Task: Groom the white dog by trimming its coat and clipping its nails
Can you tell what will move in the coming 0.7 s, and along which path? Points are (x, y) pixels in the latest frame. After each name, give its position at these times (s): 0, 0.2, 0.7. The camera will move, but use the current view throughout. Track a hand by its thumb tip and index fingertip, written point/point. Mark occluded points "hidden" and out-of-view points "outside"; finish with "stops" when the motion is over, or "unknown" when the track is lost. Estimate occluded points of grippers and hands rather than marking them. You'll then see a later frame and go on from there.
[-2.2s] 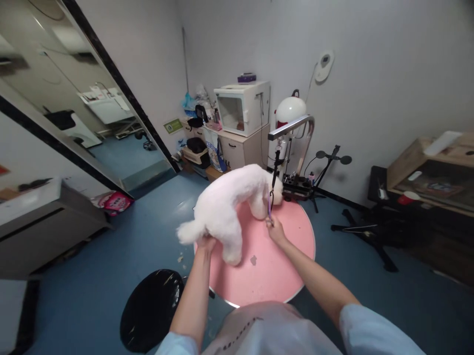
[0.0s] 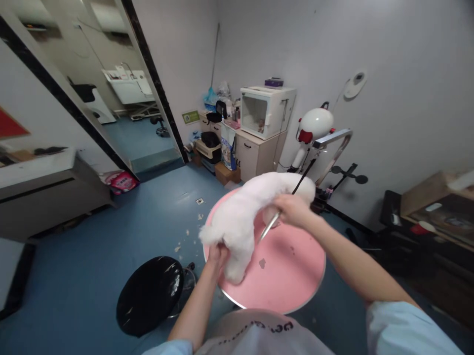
purple metal grooming comb: (252, 199) (248, 192) (283, 176)
silver grooming scissors: (270, 224) (264, 209) (286, 201)
right hand: (281, 208)/(277, 205) (272, 203)/(271, 204) (294, 199)/(291, 198)

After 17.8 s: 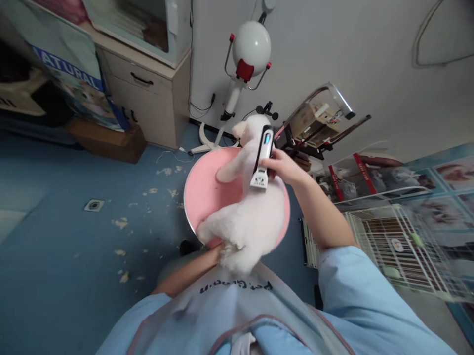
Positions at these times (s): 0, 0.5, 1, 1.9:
black and white electric clipper: (263, 157) (302, 164) (287, 233) (269, 278)
white fluffy dog: (256, 205) (251, 195) (256, 192) (254, 208)
left hand: (236, 235)/(233, 250) (221, 246)/(220, 238) (244, 258)/(235, 241) (227, 277)/(225, 270)
right hand: (259, 159)/(261, 155) (289, 174)/(289, 164) (279, 248)/(277, 232) (266, 282)/(262, 269)

